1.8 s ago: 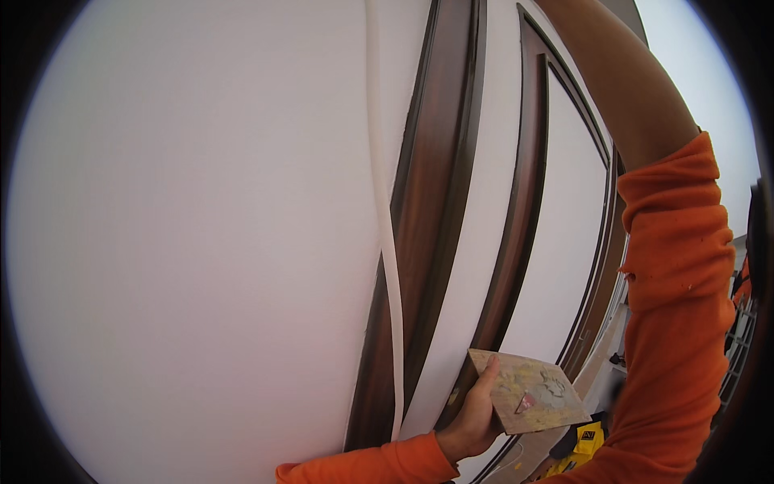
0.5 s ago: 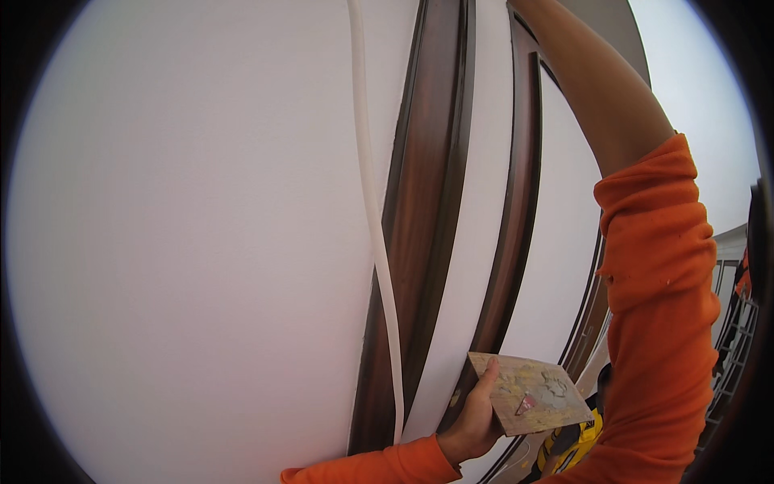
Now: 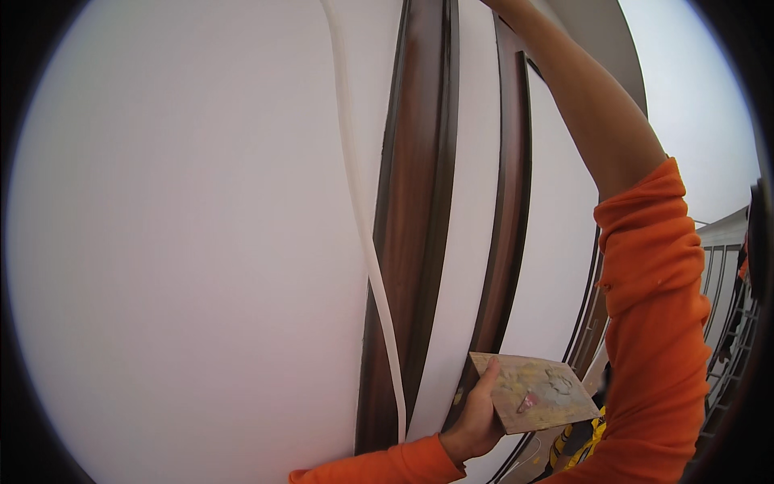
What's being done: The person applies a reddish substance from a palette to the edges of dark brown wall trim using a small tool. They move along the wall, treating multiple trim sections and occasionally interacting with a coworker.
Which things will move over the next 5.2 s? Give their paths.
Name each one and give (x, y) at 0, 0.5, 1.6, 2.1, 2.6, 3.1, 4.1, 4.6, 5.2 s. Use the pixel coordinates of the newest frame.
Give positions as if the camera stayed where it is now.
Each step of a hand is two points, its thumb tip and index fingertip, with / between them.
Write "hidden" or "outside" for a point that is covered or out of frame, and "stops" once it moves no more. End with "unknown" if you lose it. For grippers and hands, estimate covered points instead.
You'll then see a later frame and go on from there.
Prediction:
wooden palette board with putty: (536, 392) (532, 391) (529, 392) (546, 393) (527, 410) (521, 411) (523, 407) (518, 404) (520, 401)
small reddish scraper blade: hidden hidden hidden hidden (612, 381) (578, 401) (609, 331) hidden hidden
left hand: (495, 358)/(529, 367) (489, 358)/(523, 366) (488, 360)/(518, 366) (500, 360)/(529, 367) (483, 371)/(509, 377) (485, 373)/(501, 378) (479, 374)/(508, 384) (476, 368)/(505, 383) (486, 364)/(515, 382)
right hand: outside outside outside outside (619, 383)/(620, 373) (586, 401)/(585, 396) (619, 338)/(619, 329) (513, 10)/(509, 5) outside

